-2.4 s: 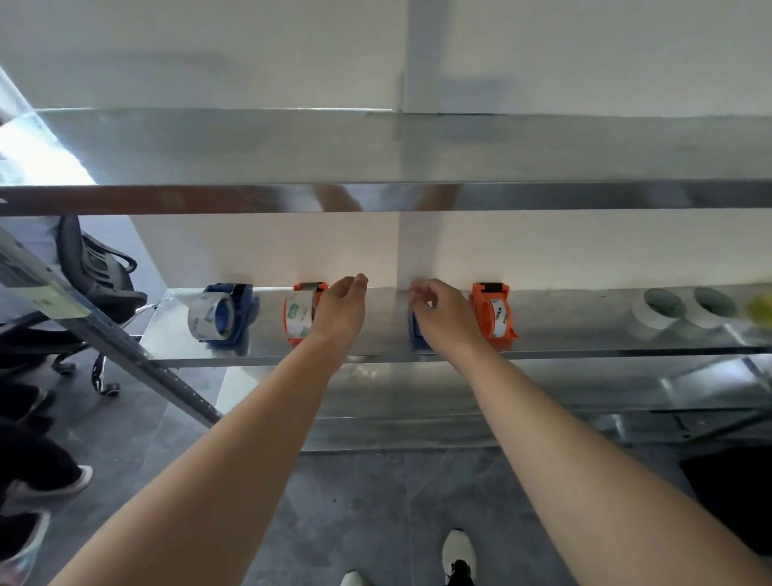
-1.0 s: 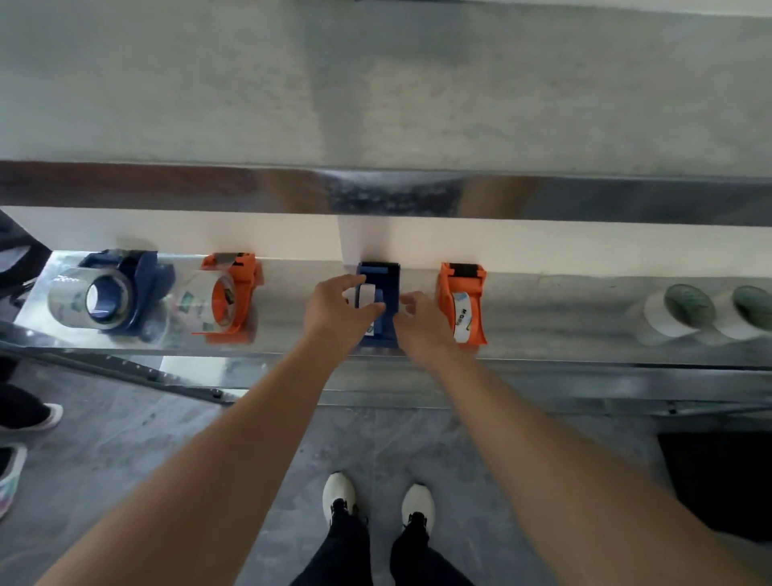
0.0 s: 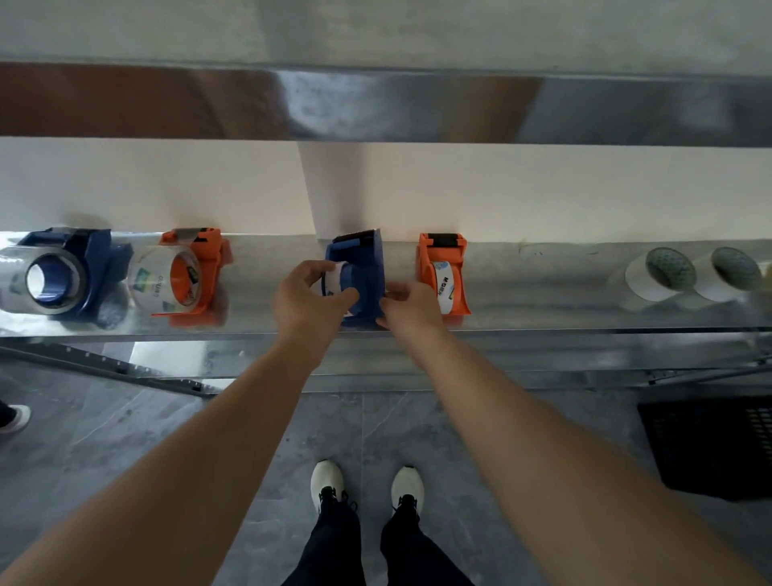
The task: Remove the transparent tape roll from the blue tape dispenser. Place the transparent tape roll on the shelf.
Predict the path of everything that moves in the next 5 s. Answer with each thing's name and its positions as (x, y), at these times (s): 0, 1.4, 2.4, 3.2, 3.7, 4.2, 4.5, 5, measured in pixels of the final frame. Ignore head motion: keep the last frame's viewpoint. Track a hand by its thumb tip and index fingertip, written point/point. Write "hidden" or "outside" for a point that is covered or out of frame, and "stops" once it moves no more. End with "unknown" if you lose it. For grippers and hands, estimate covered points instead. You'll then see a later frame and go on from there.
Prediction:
blue tape dispenser: (359, 278) (346, 275) (348, 263) (360, 282) stops
thin transparent tape roll: (337, 285) (334, 306) (325, 301) (323, 272) (438, 257) (765, 322) outside outside
left hand: (355, 291)/(335, 266) (322, 302)/(317, 293) (309, 297)/(301, 287) (288, 279)/(305, 266) (377, 263)/(406, 239) (611, 297)/(669, 274) outside outside
right hand: (383, 303)/(382, 289) (363, 290)/(365, 275) (333, 294)/(341, 269) (349, 269)/(349, 271) (474, 252)/(469, 235) outside/(743, 298) outside outside

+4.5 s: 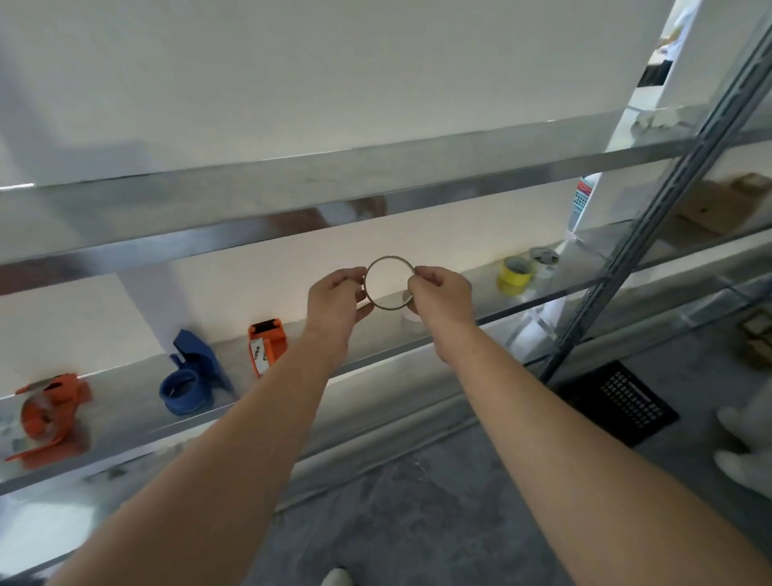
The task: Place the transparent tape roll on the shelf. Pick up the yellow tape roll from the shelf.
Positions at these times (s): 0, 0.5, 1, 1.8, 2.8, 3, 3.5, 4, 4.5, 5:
thin transparent tape roll: (390, 283) (461, 265) (492, 259) (492, 265) (485, 284) stops
yellow tape roll: (515, 274) (515, 274) (515, 274) (515, 274) (515, 274) (515, 274) (515, 274) (515, 274) (507, 278) (505, 259)
left hand: (354, 295)/(370, 278) (434, 270)/(447, 257) (470, 258)/(483, 247) (480, 258)/(486, 258) (479, 268)/(487, 272) (485, 265)/(490, 273) (502, 249)/(507, 255) (512, 250)/(516, 258) (513, 255)/(514, 262) (504, 243)/(505, 243)
right hand: (414, 285)/(408, 286) (478, 267)/(474, 261) (510, 259)/(509, 248) (517, 256)/(510, 254) (499, 278)/(500, 286) (498, 279)/(497, 277) (520, 258)/(516, 262) (533, 259)/(532, 260) (529, 261)/(530, 262) (532, 244)/(531, 243)

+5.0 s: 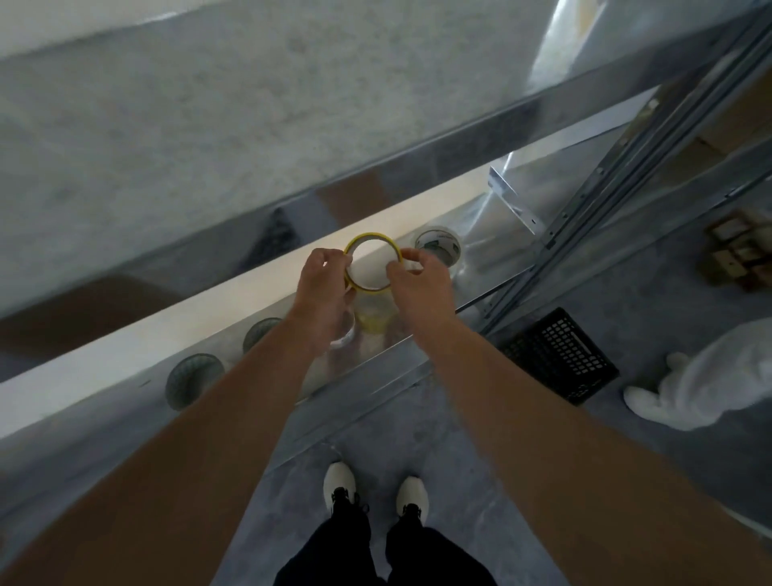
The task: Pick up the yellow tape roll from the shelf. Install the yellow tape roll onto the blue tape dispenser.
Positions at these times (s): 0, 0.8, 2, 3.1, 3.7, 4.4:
yellow tape roll: (372, 262) (354, 270) outside outside outside outside
left hand: (347, 259)/(348, 259) (318, 279)/(329, 270) outside unknown
right hand: (392, 263)/(396, 254) (378, 258)/(381, 231) outside outside unknown

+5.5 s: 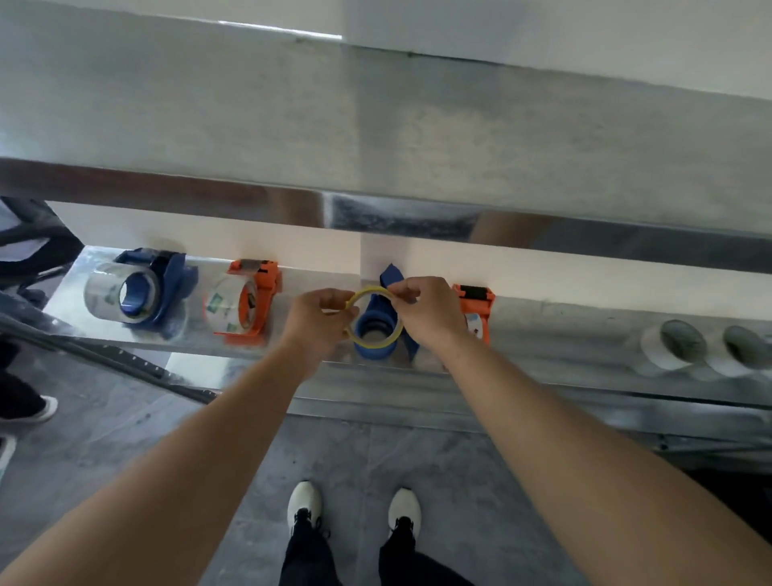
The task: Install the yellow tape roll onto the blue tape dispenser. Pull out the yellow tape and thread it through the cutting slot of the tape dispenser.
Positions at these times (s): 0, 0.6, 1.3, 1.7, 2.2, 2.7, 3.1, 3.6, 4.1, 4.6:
yellow tape roll: (374, 318) (372, 324) (374, 331) (373, 331) (374, 332) (380, 332) (378, 332) (361, 322) (354, 325) (352, 335)
left hand: (353, 312)/(356, 305) (358, 319)/(358, 314) (357, 334)/(362, 320) (360, 343)/(366, 316) (353, 340)/(352, 324) (354, 342)/(365, 331) (352, 331)/(360, 327) (345, 309)/(339, 309) (357, 318)/(338, 309) (354, 336)/(337, 322)
right hand: (396, 296)/(389, 290) (393, 311)/(389, 306) (386, 331)/(384, 324) (380, 331)/(385, 313) (408, 314)/(412, 288) (408, 327)/(417, 299) (405, 331)/(415, 300) (400, 335)/(405, 300) (392, 310)/(397, 296) (369, 304)/(375, 307)

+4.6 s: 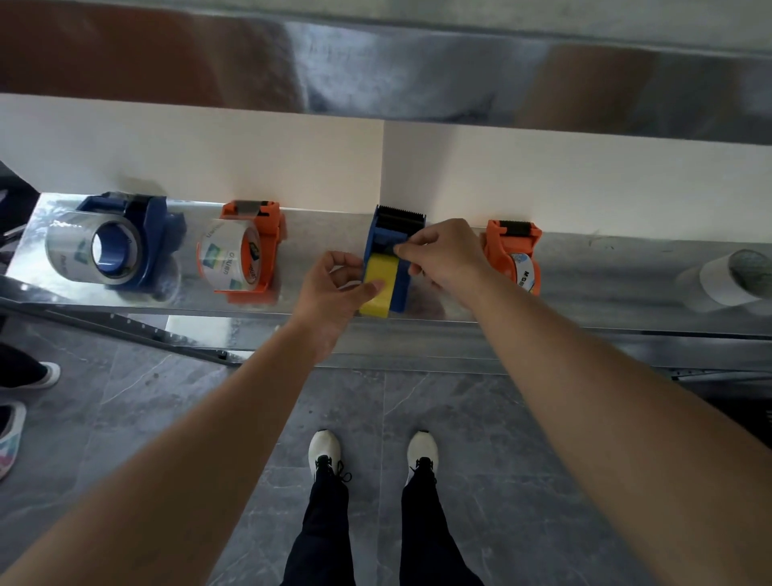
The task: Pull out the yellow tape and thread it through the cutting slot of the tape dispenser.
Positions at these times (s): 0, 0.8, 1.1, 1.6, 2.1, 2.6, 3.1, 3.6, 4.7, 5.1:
blue tape dispenser: (392, 256) (383, 266) (385, 266) (391, 273) (397, 270) (392, 266) (384, 267) (379, 269) (365, 269) (365, 265)
yellow tape roll: (380, 285) (374, 296) (374, 299) (377, 301) (381, 299) (379, 295) (373, 294) (362, 297) (346, 302) (348, 297)
left hand: (383, 286)/(361, 270) (373, 286)/(384, 283) (370, 306)/(383, 291) (385, 278)/(384, 289) (378, 305)/(384, 292) (382, 287)/(384, 283) (377, 274)/(378, 282) (365, 287)/(365, 288) (336, 295)/(346, 284) (340, 287)/(350, 279)
right hand: (398, 247)/(405, 251) (400, 252)/(401, 272) (401, 254)/(408, 272) (406, 271)/(408, 267) (427, 230)/(429, 230) (433, 201)/(435, 203) (430, 205)/(424, 206) (437, 200)/(431, 199) (391, 268)/(393, 264) (400, 267)/(396, 251)

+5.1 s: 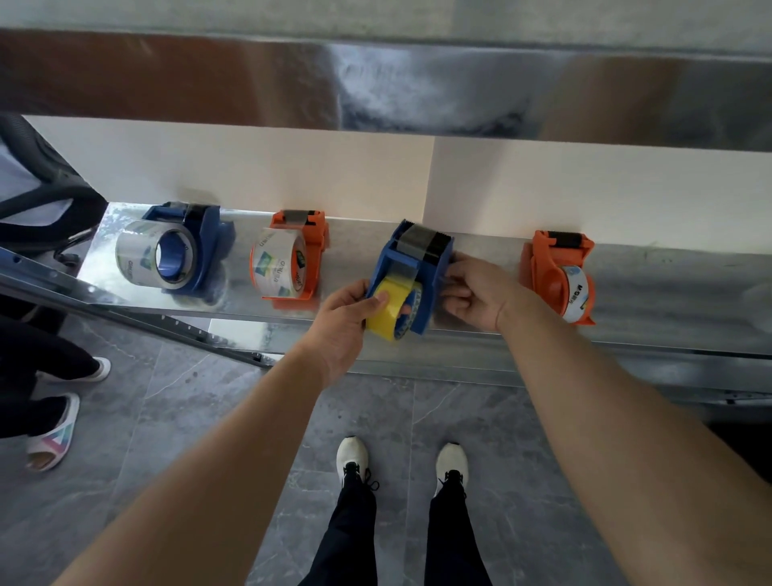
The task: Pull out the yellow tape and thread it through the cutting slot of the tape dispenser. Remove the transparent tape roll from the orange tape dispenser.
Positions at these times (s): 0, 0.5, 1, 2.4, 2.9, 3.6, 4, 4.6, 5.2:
yellow tape roll: (393, 307) (406, 290) (420, 284) stops
left hand: (386, 297)/(395, 289) (407, 261)/(415, 273) (419, 245)/(419, 272) (477, 226)/(453, 222) (549, 262)/(538, 269) (645, 255)/(652, 264) (631, 257)/(621, 251) (596, 300)/(591, 279) (587, 298)/(559, 278)
right hand: (444, 278)/(442, 262) (440, 253)/(426, 264) (455, 244)/(447, 258) (557, 225)/(524, 261) (665, 262)/(624, 287) (720, 251)/(682, 267) (688, 266)/(666, 288) (620, 304)/(610, 300) (607, 308)/(619, 306)

